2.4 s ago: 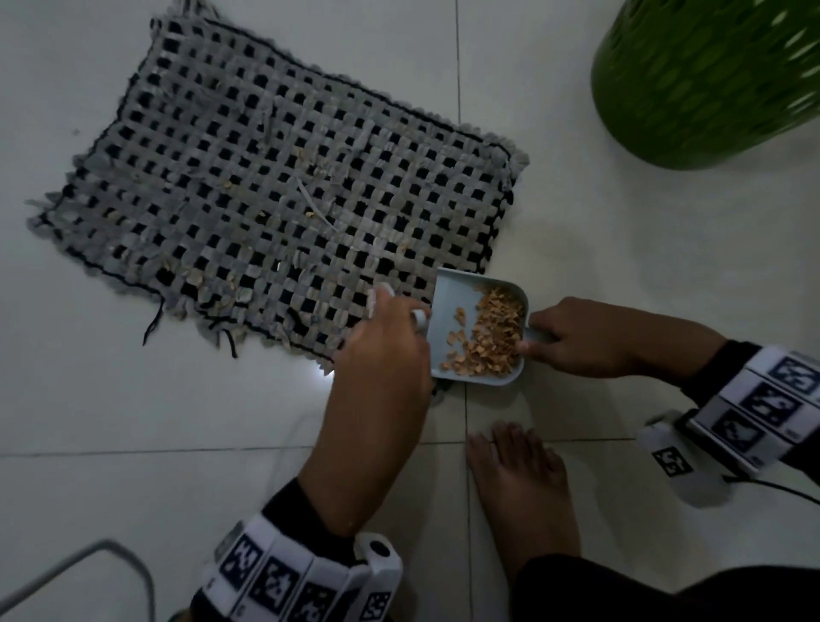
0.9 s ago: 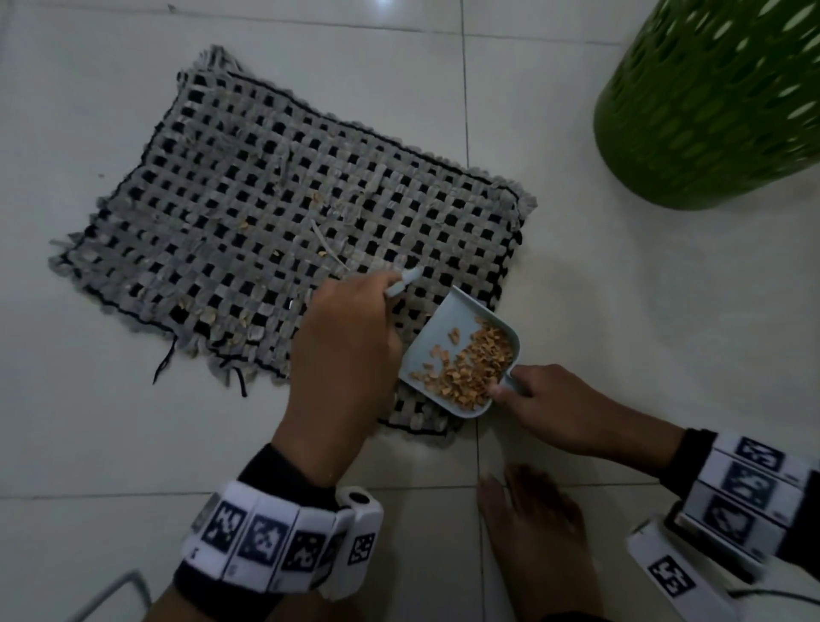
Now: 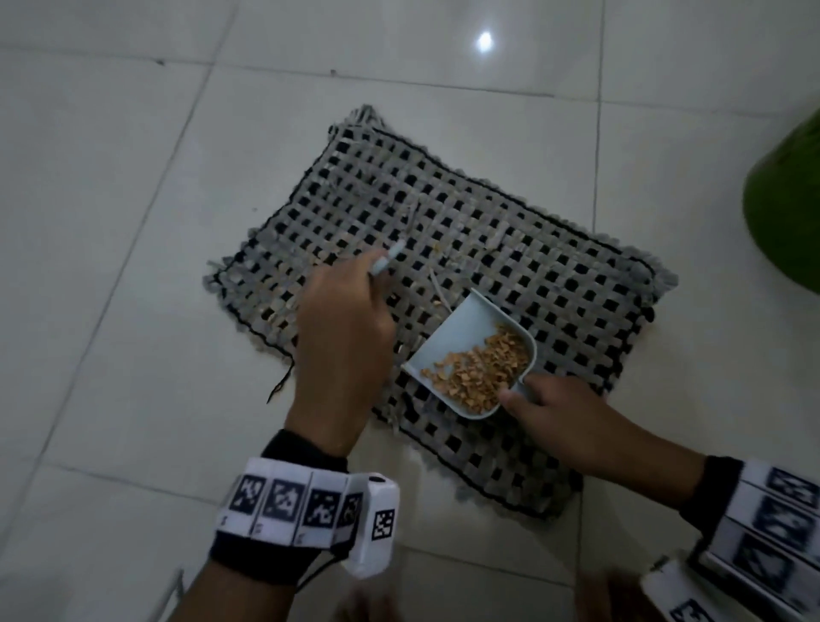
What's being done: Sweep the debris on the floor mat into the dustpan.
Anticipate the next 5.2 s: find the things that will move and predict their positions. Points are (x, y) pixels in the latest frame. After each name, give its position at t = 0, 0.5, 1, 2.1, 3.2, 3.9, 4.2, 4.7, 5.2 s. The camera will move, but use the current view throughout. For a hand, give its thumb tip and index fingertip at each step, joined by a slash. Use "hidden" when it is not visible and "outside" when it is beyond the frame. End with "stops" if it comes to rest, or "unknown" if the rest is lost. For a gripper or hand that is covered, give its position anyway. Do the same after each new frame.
light blue dustpan: (471, 357) (479, 364) (482, 364) (500, 393) (507, 404) (515, 403) (470, 382) (421, 357) (417, 359)
small light blue hand brush: (386, 259) (405, 281) (427, 275) (353, 332) (409, 360) (478, 395) (317, 316) (339, 314) (306, 311)
pile of orange-brown crumbs: (480, 371) (488, 378) (490, 378) (512, 405) (524, 414) (525, 412) (487, 395) (432, 366) (430, 366)
left hand: (376, 269)/(378, 251) (390, 284)/(398, 285) (414, 271)/(418, 281) (347, 339)/(353, 353) (415, 374)/(423, 374) (481, 405)/(482, 376) (321, 322)/(328, 310) (342, 327)/(342, 303) (310, 319)/(315, 314)
right hand: (497, 387)/(524, 419) (502, 393)/(513, 419) (502, 392)/(509, 412) (538, 419)/(538, 439) (544, 424)/(575, 444) (544, 426)/(572, 443) (506, 408)/(502, 425) (450, 372)/(476, 389) (448, 373)/(468, 388)

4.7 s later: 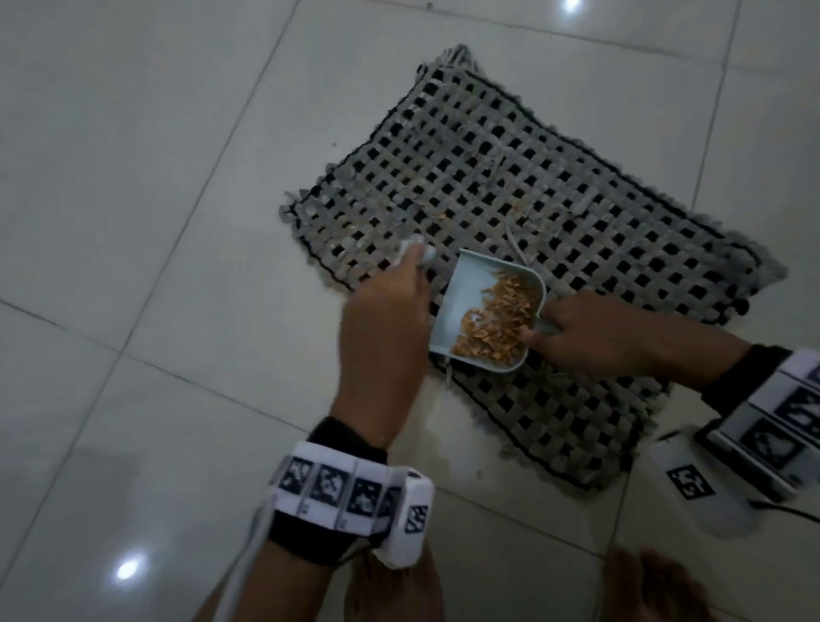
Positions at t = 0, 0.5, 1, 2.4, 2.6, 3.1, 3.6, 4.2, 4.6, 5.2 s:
light blue dustpan: (488, 312) (484, 312) (495, 315) (497, 315) (497, 315) (499, 317) (467, 371) (462, 361) (470, 359) (480, 358)
small light blue hand brush: (418, 254) (386, 245) (410, 274) (368, 281) (391, 318) (366, 320) (358, 337) (349, 318) (421, 317) (448, 328)
pile of orange-brown crumbs: (498, 322) (496, 322) (506, 325) (510, 326) (509, 327) (511, 328) (475, 386) (469, 379) (471, 377) (483, 373)
left hand: (420, 267)/(421, 244) (392, 253)/(392, 250) (424, 287)/(422, 276) (377, 273)/(383, 263) (402, 318)/(407, 318) (367, 338)/(382, 323) (351, 339)/(361, 325) (337, 317)/(343, 296) (422, 328)/(432, 314) (454, 340)/(465, 324)
right hand: (517, 330)/(541, 351) (514, 331)/(533, 349) (525, 331)/(558, 352) (529, 333)/(551, 347) (529, 333)/(556, 355) (529, 338)/(560, 358) (493, 408)/(522, 440) (484, 399)/(513, 430) stops

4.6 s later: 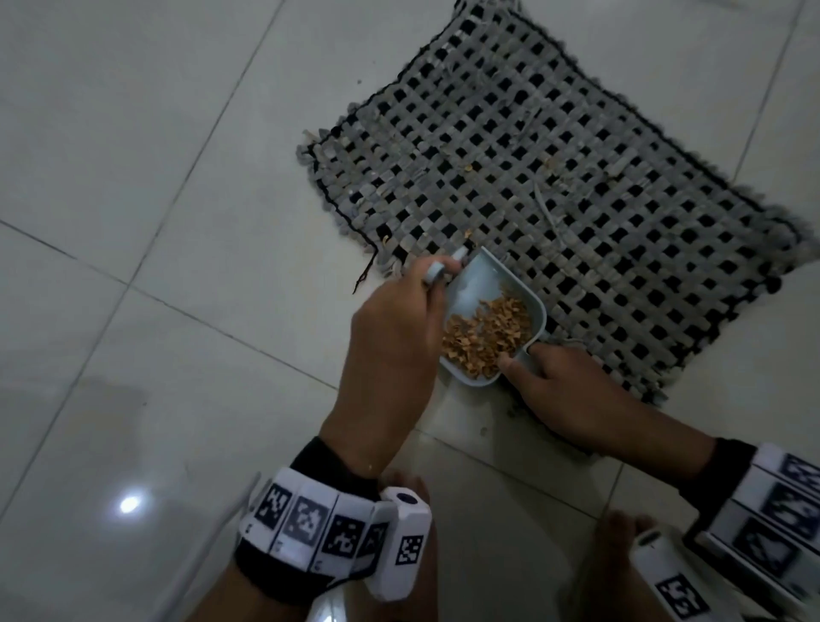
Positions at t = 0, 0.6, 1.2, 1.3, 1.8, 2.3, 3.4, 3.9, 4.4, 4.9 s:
light blue dustpan: (488, 318) (498, 317) (482, 278) (498, 280) (506, 277) (523, 275) (548, 274) (542, 280) (550, 283) (515, 224)
small light blue hand brush: (445, 267) (472, 279) (432, 186) (481, 209) (394, 174) (422, 171) (538, 239) (486, 218) (540, 237) (462, 114)
pile of orange-brown crumbs: (487, 336) (499, 333) (486, 294) (502, 291) (516, 291) (532, 288) (562, 282) (552, 292) (557, 290) (517, 232)
left hand: (445, 278)/(455, 265) (479, 292)/(490, 277) (432, 197)/(441, 184) (475, 219)/(478, 200) (397, 180)/(406, 168) (423, 178)/(435, 158) (542, 252)/(548, 247) (497, 230)/(505, 233) (541, 248)/(554, 248) (455, 117)/(467, 97)
right hand: (499, 356)/(525, 390) (499, 355)/(521, 392) (499, 305)/(524, 341) (502, 306)/(522, 338) (532, 303)/(555, 341) (550, 295)/(573, 326) (572, 287)/(597, 314) (576, 295)/(576, 302) (576, 296)/(573, 312) (531, 254)/(560, 295)

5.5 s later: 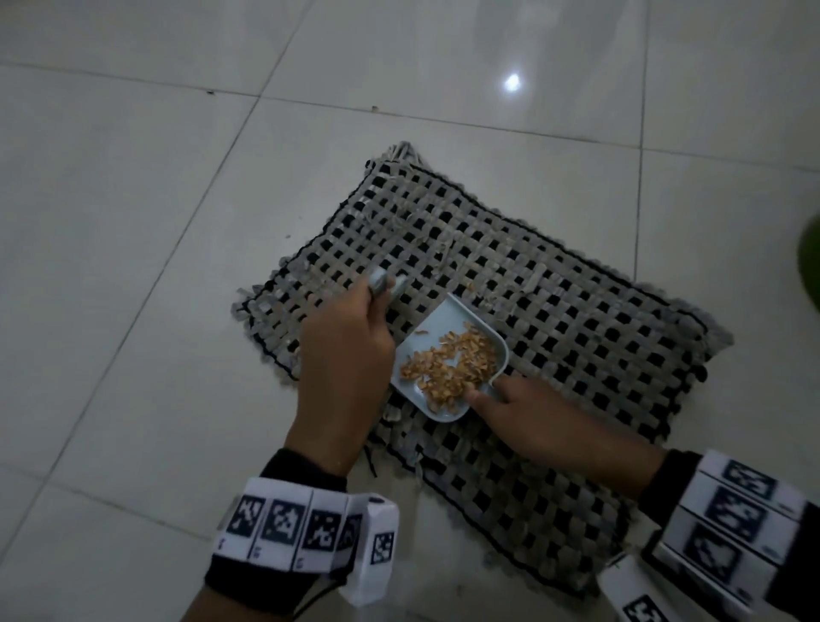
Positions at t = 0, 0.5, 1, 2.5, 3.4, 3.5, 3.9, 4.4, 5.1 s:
light blue dustpan: (448, 359) (460, 357) (450, 360) (459, 386) (463, 386) (465, 387) (463, 386) (468, 388) (474, 392)
small light blue hand brush: (388, 285) (444, 338) (395, 272) (439, 260) (448, 272) (439, 293) (429, 274) (451, 249) (445, 329)
pile of orange-brown crumbs: (452, 368) (472, 370) (468, 378) (475, 407) (480, 407) (481, 408) (480, 407) (483, 409) (482, 414)
left hand: (383, 287)/(389, 291) (435, 336)/(443, 331) (387, 268)/(398, 271) (414, 254)/(439, 250) (422, 265)/(452, 265) (406, 288)/(436, 284) (401, 270)/(428, 265) (421, 229)/(446, 233) (422, 333)/(441, 321)
right hand: (466, 389)/(496, 420) (466, 389)/(480, 421) (465, 388)/(490, 423) (469, 420)/(494, 465) (474, 421)/(503, 463) (473, 420)/(503, 461) (473, 422)/(503, 462) (475, 426)/(504, 466) (476, 426)/(500, 471)

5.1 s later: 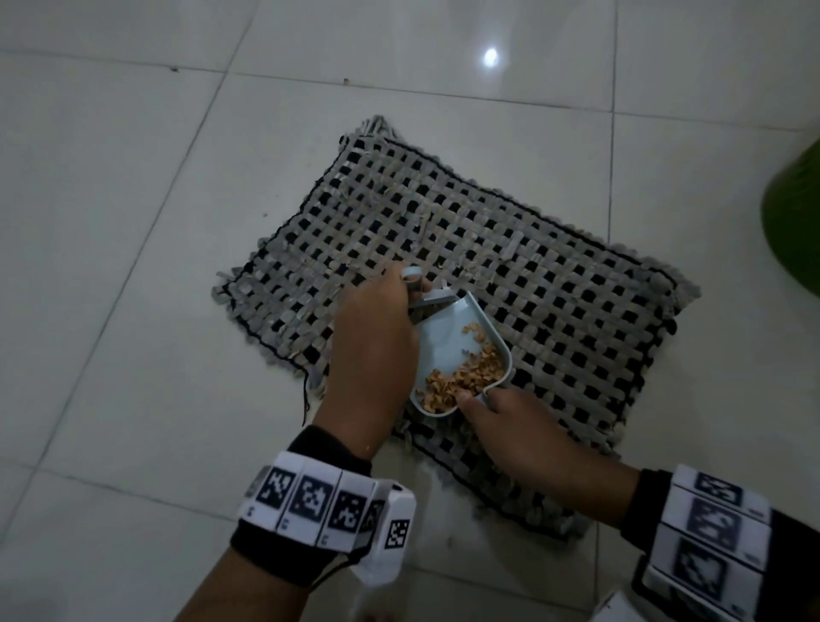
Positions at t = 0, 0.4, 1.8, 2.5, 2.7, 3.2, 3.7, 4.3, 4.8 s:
light blue dustpan: (456, 355) (456, 368) (460, 375) (458, 378) (452, 362) (463, 319) (466, 319) (470, 332) (470, 331)
small light blue hand brush: (425, 295) (417, 289) (424, 306) (430, 261) (425, 218) (429, 239) (435, 238) (420, 249) (427, 246)
pile of orange-brown crumbs: (465, 376) (466, 388) (469, 397) (468, 400) (465, 385) (469, 340) (470, 340) (477, 353) (476, 354)
left hand: (402, 300)/(421, 288) (389, 287)/(410, 281) (401, 300)/(419, 298) (417, 254)/(425, 249) (409, 215)/(420, 211) (409, 236)/(424, 227) (419, 232)/(431, 226) (407, 250)/(415, 239) (416, 243)/(422, 239)
right hand: (459, 387)/(483, 427) (460, 401)/(486, 442) (463, 408)/(483, 452) (466, 409)/(484, 455) (466, 396)/(483, 440) (467, 348)/(492, 385) (467, 348)/(490, 385) (474, 358)/(483, 397) (473, 357)/(487, 396)

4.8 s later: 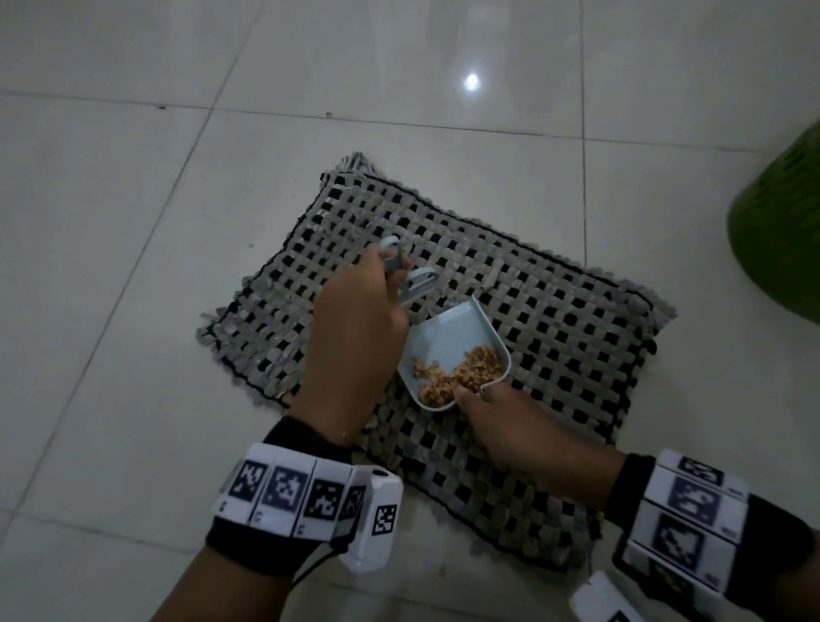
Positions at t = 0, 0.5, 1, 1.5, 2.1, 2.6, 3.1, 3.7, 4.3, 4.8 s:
light blue dustpan: (454, 355) (442, 333) (416, 219) (389, 104) (397, 133) (410, 139) (411, 139) (453, 122) (510, 416) outside
small light blue hand brush: (406, 274) (343, 288) (228, 191) (267, 69) (322, 82) (343, 82) (361, 76) (354, 91) (412, 354) outside
pile of orange-brown crumbs: (460, 377) (455, 353) (429, 235) (398, 116) (408, 140) (419, 147) (419, 147) (463, 136) (537, 426) outside
left hand: (395, 272)/(402, 268) (325, 282)/(336, 269) (200, 179)/(206, 167) (253, 52)/(261, 50) (322, 68)/(312, 90) (339, 63)/(340, 78) (355, 53)/(359, 62) (335, 67)/(340, 54) (406, 359)/(398, 328) outside
right hand: (457, 381)/(473, 419) (453, 361)/(463, 391) (434, 237)/(435, 258) (418, 122)/(427, 143) (433, 135)/(442, 149) (451, 143)/(455, 163) (445, 135)/(452, 159) (492, 126)/(500, 160) (566, 409)/(608, 445) outside

